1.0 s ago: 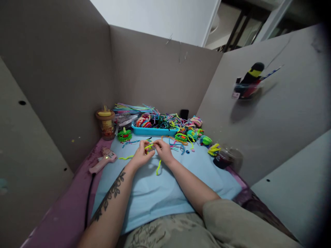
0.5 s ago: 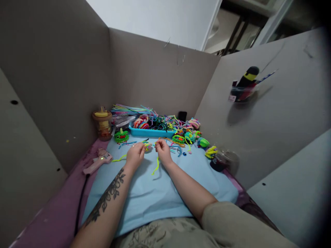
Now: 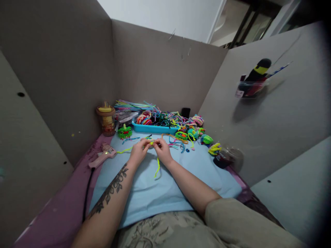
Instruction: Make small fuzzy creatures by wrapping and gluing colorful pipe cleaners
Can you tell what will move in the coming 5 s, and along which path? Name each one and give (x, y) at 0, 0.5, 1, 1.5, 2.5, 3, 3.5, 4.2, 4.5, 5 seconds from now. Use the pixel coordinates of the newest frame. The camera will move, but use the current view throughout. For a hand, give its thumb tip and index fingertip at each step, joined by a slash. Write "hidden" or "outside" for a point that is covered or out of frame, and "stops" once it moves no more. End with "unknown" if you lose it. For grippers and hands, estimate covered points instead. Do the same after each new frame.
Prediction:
neon yellow pipe cleaner: (152, 143) (153, 147) (152, 146) (153, 146) (159, 151) (153, 150) (153, 147) (153, 148) (150, 152) (152, 149)
left hand: (150, 146)/(152, 144) (151, 148)/(152, 150) (151, 146)/(151, 148) (151, 144)/(150, 150) (151, 148)/(153, 149) (151, 147)/(151, 152) (152, 149)/(152, 150) (152, 149)/(153, 150) (153, 150)/(150, 154) (150, 149)/(152, 151)
right hand: (154, 145)/(154, 146) (153, 146)/(153, 145) (152, 146)/(152, 147) (152, 149)/(152, 151) (155, 149)/(157, 150) (154, 148)/(155, 149) (154, 148)/(155, 150) (153, 148)/(155, 150) (154, 150)/(153, 152) (152, 152)/(152, 152)

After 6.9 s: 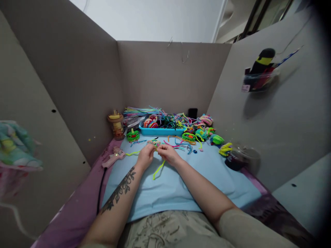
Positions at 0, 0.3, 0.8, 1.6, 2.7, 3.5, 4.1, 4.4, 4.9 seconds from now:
neon yellow pipe cleaner: (157, 149) (157, 150) (156, 150) (157, 152) (157, 151) (157, 149) (158, 148) (167, 149) (170, 149)
left hand: (154, 150)/(157, 151) (155, 150)/(158, 152) (155, 149)/(156, 152) (156, 151)/(157, 152) (155, 150)/(156, 153) (156, 149)/(156, 154) (155, 149)/(156, 150) (158, 152)/(159, 152) (147, 151)/(147, 152)
right hand: (157, 150)/(158, 152) (157, 154)/(159, 154) (158, 152)/(157, 153) (159, 153)/(159, 154) (158, 151)/(157, 153) (159, 149)/(158, 149) (166, 144)/(166, 144) (182, 145)/(182, 145) (192, 148)/(190, 148)

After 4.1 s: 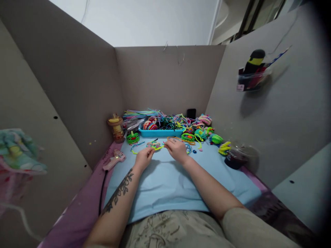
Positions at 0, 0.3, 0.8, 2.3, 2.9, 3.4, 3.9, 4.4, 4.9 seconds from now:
neon yellow pipe cleaner: (157, 149) (166, 150) (169, 150) (161, 155) (169, 152) (175, 154) (178, 154) (179, 155) (171, 157)
left hand: (154, 151)/(155, 151) (157, 153)/(158, 153) (146, 152)/(146, 153) (120, 160)/(122, 159) (145, 160)/(144, 159) (150, 161)/(147, 157) (151, 160)/(150, 160) (147, 158)/(142, 158) (141, 156)/(139, 151)
right hand: (165, 145)/(165, 145) (181, 145)/(180, 146) (190, 148)/(188, 149) (200, 150)/(202, 153) (184, 149)/(180, 147) (158, 156)/(157, 157) (159, 159)/(157, 159) (161, 159)/(158, 157) (175, 157)/(170, 156)

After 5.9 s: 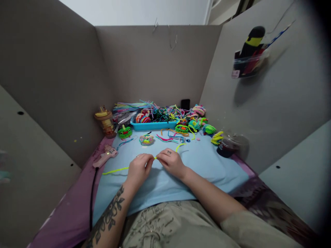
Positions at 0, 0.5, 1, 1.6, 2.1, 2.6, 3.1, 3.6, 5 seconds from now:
neon yellow pipe cleaner: (154, 158) (135, 151) (137, 154) (111, 165) (114, 190) (110, 191) (108, 193) (105, 192) (108, 182)
thin gray rod: hidden hidden hidden hidden hidden hidden hidden (163, 111) (150, 139)
left hand: (152, 160)/(154, 160) (127, 154)/(129, 155) (134, 160)/(137, 152) (156, 166)/(168, 155) (153, 158)/(155, 159) (152, 159)/(153, 161) (152, 159)/(155, 161) (146, 147)/(147, 150) (152, 144)/(151, 146)
right hand: (159, 158)/(156, 159) (170, 154)/(163, 151) (164, 154)/(161, 154) (158, 156)/(156, 155) (156, 153)/(156, 154) (158, 132)/(157, 133) (160, 131)/(159, 131) (163, 112)/(162, 113) (155, 142)/(151, 139)

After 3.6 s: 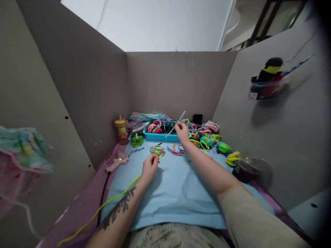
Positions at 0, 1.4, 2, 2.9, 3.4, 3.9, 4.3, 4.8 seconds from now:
neon yellow pipe cleaner: (116, 197) (119, 187) (124, 189) (133, 181) (134, 180) (132, 183) (133, 182) (118, 195)
thin gray rod: (176, 123) (162, 149) (162, 151) (155, 145) (161, 152) (163, 153) stops
left hand: (157, 157)/(159, 160) (163, 155)/(163, 157) (164, 157)/(165, 156) (160, 153)/(161, 158) (162, 155)/(162, 160) (161, 156)/(162, 158) (161, 155)/(162, 158) (165, 154)/(164, 158)
right hand: (176, 125)/(175, 125) (166, 154)/(162, 150) (166, 154)/(165, 153) (164, 156)/(160, 154) (163, 155)/(162, 155) (164, 155)/(163, 157) stops

